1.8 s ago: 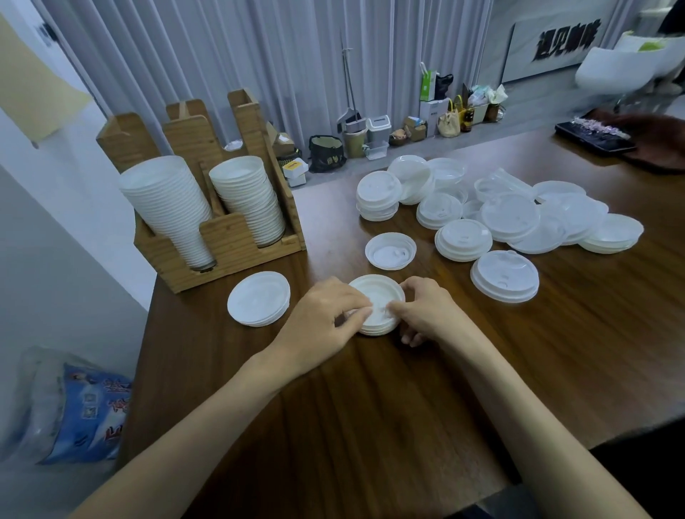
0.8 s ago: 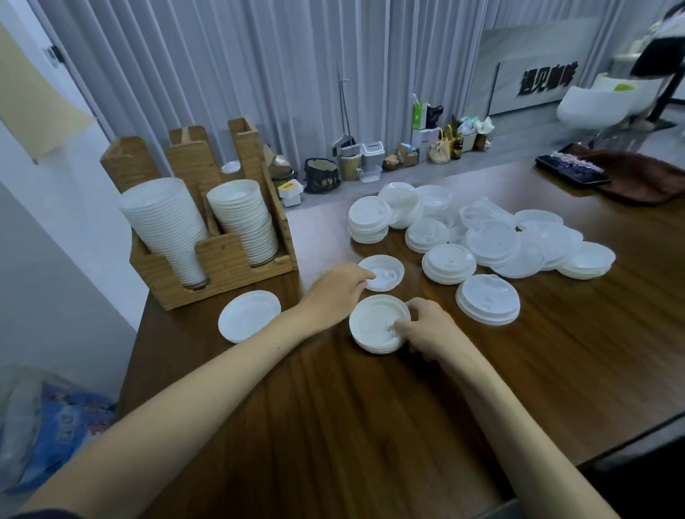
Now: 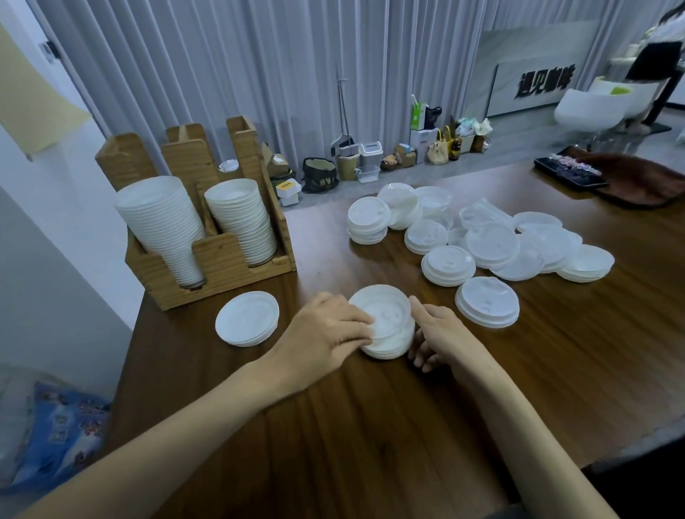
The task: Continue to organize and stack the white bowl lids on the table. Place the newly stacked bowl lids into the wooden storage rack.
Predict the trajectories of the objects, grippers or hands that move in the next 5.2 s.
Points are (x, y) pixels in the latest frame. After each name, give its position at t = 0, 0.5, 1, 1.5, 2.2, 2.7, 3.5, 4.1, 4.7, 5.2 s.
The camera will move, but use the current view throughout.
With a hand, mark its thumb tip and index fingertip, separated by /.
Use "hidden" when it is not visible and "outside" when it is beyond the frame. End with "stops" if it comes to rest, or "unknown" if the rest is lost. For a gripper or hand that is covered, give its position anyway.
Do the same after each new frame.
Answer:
short stack of white lids: (386, 340) (384, 333) (367, 307) (289, 255) (250, 183) (221, 163) (234, 182) stops
white plastic lid: (380, 311) (384, 324) (366, 303) (288, 251) (247, 172) (219, 154) (233, 175) stops
white plastic lid: (368, 212) (368, 212) (368, 212) (368, 212) (368, 212) (368, 212) (368, 212) (363, 210) (373, 227) (345, 243)
white plastic lid: (398, 200) (398, 200) (398, 200) (398, 200) (398, 200) (398, 200) (398, 200) (398, 200) (394, 205) (396, 216)
left hand: (371, 337)/(372, 332) (376, 345)/(377, 345) (359, 294)/(355, 256) (291, 246)/(284, 233) (235, 216)/(225, 168) (215, 182)/(214, 172) (233, 183)/(239, 177) (360, 223)/(355, 190) (391, 237)/(368, 198) (373, 248)/(345, 216)
right hand: (408, 293)/(402, 319) (390, 312)/(397, 317) (377, 296)/(382, 293) (295, 238)/(296, 234) (249, 177)/(240, 164) (265, 154)/(254, 164) (267, 186)/(254, 197) (380, 201)/(367, 201) (403, 207)/(398, 192) (421, 216)/(415, 217)

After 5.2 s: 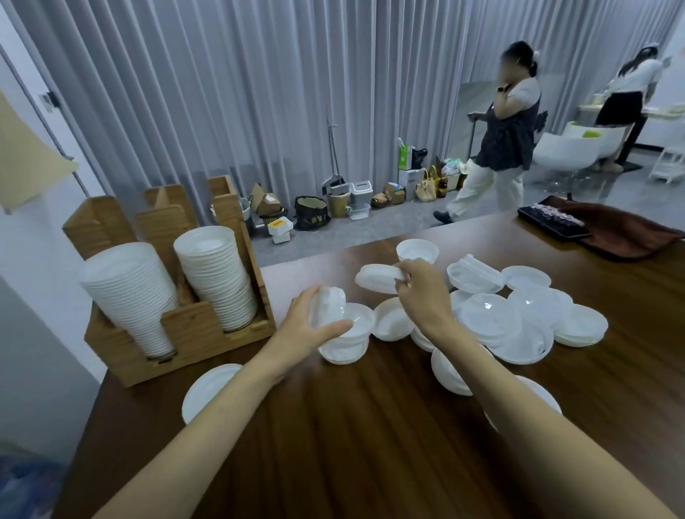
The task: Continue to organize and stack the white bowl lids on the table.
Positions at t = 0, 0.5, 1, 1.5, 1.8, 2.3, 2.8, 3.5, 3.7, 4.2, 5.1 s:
white plastic lid: (327, 308) (235, 382) (280, 430) (251, 433) (263, 444) (243, 439) (277, 441) (305, 439) (307, 439) (293, 422) (303, 352)
white plastic lid: (381, 278) (319, 418) (317, 442) (325, 458) (326, 444) (313, 442) (317, 432) (308, 450) (309, 450) (288, 438) (263, 446)
left hand: (355, 320)/(327, 281) (230, 371)/(236, 353) (271, 418)/(265, 383) (239, 403)/(242, 379) (253, 411)/(264, 397) (226, 403)/(226, 391) (264, 410)/(268, 401) (296, 393)/(294, 378) (298, 400)/(293, 380) (295, 392)/(294, 381) (245, 399)/(254, 369)
right hand: (406, 279)/(401, 279) (335, 408)/(326, 389) (332, 416)/(317, 405) (328, 414)/(318, 402) (329, 403)/(316, 389) (346, 442)/(334, 396) (340, 415)/(325, 403) (322, 398)/(324, 412) (330, 415)/(321, 415) (298, 382)/(291, 385) (319, 337)/(313, 353)

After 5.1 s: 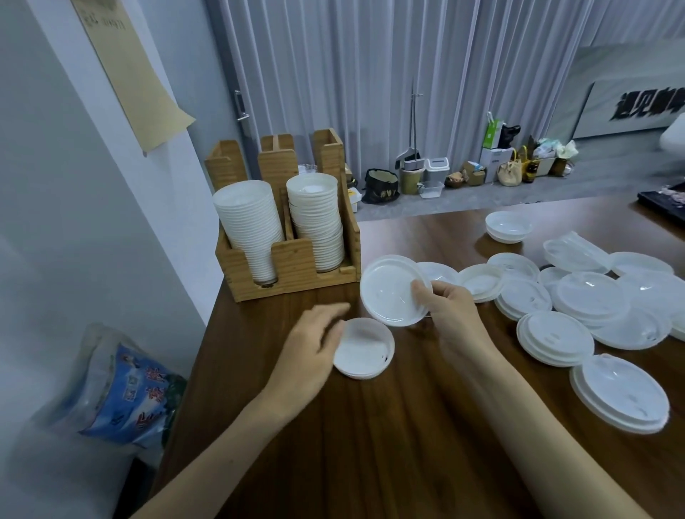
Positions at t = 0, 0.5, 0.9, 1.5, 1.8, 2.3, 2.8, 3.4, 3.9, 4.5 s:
short stack of white lids: (364, 352) (364, 352) (364, 352) (364, 355) (361, 353) (355, 351) (333, 320) (339, 325) (339, 325) (330, 320)
white plastic lid: (395, 291) (357, 305) (355, 331) (361, 340) (359, 340) (355, 344) (333, 313) (341, 319) (341, 319) hidden
white plastic lid: (437, 275) (437, 275) (437, 275) (437, 275) (437, 275) (437, 275) (430, 277) (360, 271) (321, 299) (330, 309)
left hand: (342, 320)/(351, 298) (358, 338)/(359, 322) (338, 354)/(349, 349) (333, 365)/(355, 357) (327, 374)/(354, 364) (339, 375)/(351, 368) (348, 360)/(348, 323) (340, 278)/(333, 260) (302, 288)/(308, 270) (306, 294)/(311, 275)
right hand: (411, 281)/(402, 295) (368, 299)/(373, 310) (402, 323)/(395, 340) (396, 336)/(385, 343) (393, 327)/(386, 347) (377, 331)/(383, 352) (411, 298)/(414, 295) (371, 327)/(347, 306) (362, 309)/(361, 298) (359, 318)/(350, 302)

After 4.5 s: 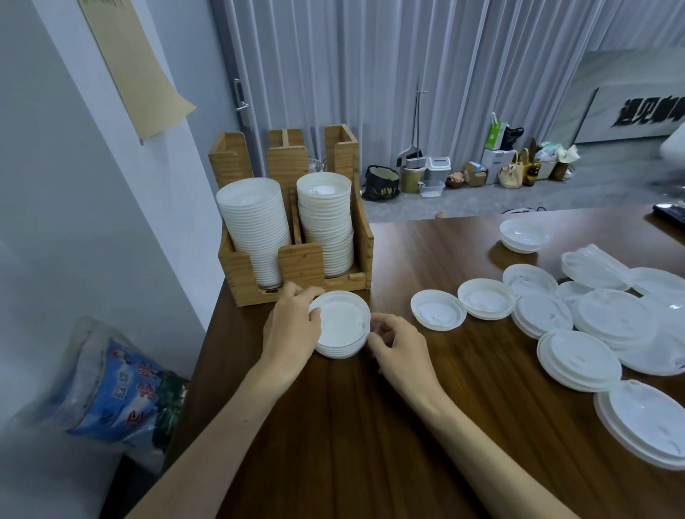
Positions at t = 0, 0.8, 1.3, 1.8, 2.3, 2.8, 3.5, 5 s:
white plastic lid: (438, 309) (437, 308) (443, 318) (421, 321) (412, 354) (406, 360) (449, 356) (417, 350)
white plastic lid: (486, 299) (486, 299) (486, 299) (458, 360) (426, 393) (440, 382) (436, 390) (424, 398)
left hand: (314, 302)/(320, 282) (370, 338)/(368, 302) (416, 352)/(424, 319) (417, 351)/(422, 343) (379, 388)/(406, 364) (404, 394)/(414, 383) (434, 356)/(440, 350) (420, 385)/(426, 364)
right hand: (370, 331)/(361, 313) (414, 314)/(410, 291) (501, 335)/(479, 304) (467, 393)/(458, 389) (409, 430)/(431, 327) (411, 406)/(444, 321) (419, 383)/(467, 309) (444, 385)/(441, 356)

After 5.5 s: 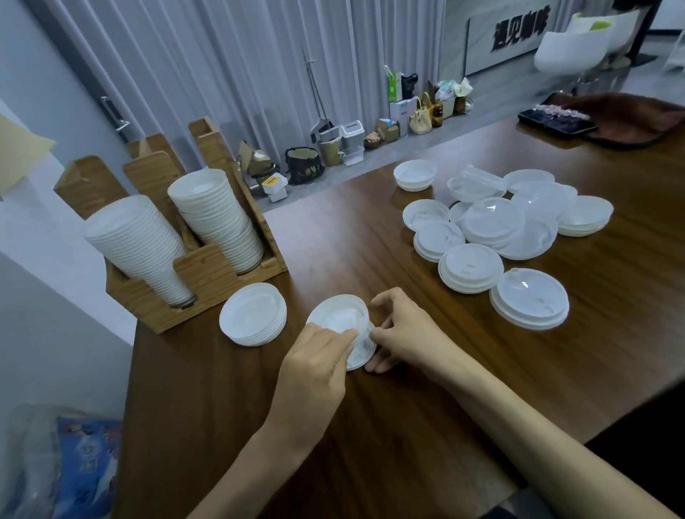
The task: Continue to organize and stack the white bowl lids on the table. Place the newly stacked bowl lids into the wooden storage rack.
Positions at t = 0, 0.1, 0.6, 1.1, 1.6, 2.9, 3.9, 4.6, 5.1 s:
white plastic lid: (338, 322) (338, 324) (339, 333) (343, 336) (327, 317) (221, 205) (200, 177) (194, 177) (194, 177)
white plastic lid: (359, 346) (360, 345) (350, 343) (347, 344) (327, 324) (219, 211) (202, 182) (193, 183) hidden
left hand: (348, 348)/(355, 332) (349, 353)/(356, 336) (349, 365)/(359, 353) (351, 362)/(362, 355) (317, 293)/(323, 286) (218, 246)/(221, 224) (198, 178)/(208, 182) (309, 188)/(309, 176) (418, 190)/(415, 169)
right hand: (374, 333)/(369, 301) (376, 336)/(369, 301) (373, 339)/(365, 304) (370, 337)/(353, 331) (344, 298)/(334, 283) (226, 205)/(225, 210) (225, 182)/(214, 191) (318, 199)/(310, 195) (459, 183)/(461, 193)

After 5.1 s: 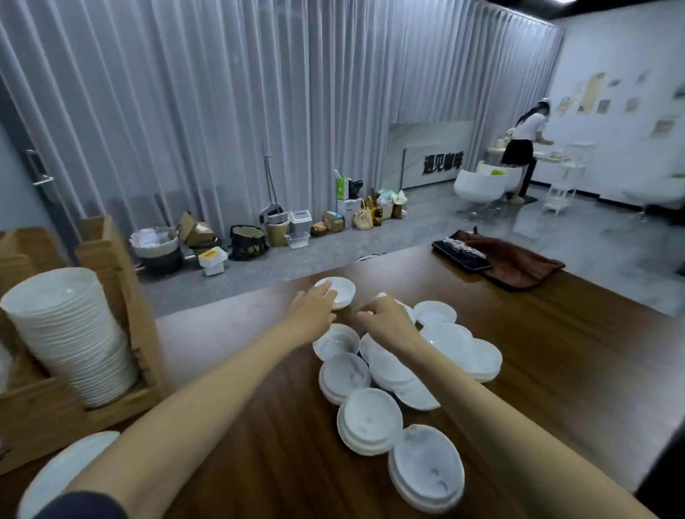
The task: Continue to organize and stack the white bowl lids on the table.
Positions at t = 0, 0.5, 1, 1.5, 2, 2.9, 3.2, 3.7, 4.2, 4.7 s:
short stack of white lids: (62, 471) (62, 471) (62, 471) (62, 471) (62, 471) (86, 492) (76, 510) outside outside outside
white plastic lid: (60, 467) (60, 467) (60, 467) (60, 467) (60, 467) (85, 482) (75, 500) (66, 516) hidden hidden
white plastic lid: (336, 292) (331, 304) (285, 371) (268, 386) (175, 438) (10, 476) (4, 488) (18, 495) (41, 514) (39, 515)
white plastic lid: (336, 341) (336, 341) (311, 369) (277, 406) (228, 460) (223, 469) stops
left hand: (333, 313)/(333, 290) (323, 316)/(329, 313) (271, 394)/(271, 396) (253, 405)/(265, 401) (153, 472)/(179, 462) (12, 516)/(18, 489) outside/(30, 504) (35, 518)/(51, 493) outside/(88, 518) outside/(98, 515)
right hand: (365, 321)/(366, 335) (371, 319)/(373, 314) (349, 346)/(365, 354) (296, 375)/(310, 347) (200, 481)/(236, 399) (110, 504)/(107, 467) outside/(93, 508) outside/(79, 444) outside/(61, 438) outside/(75, 432)

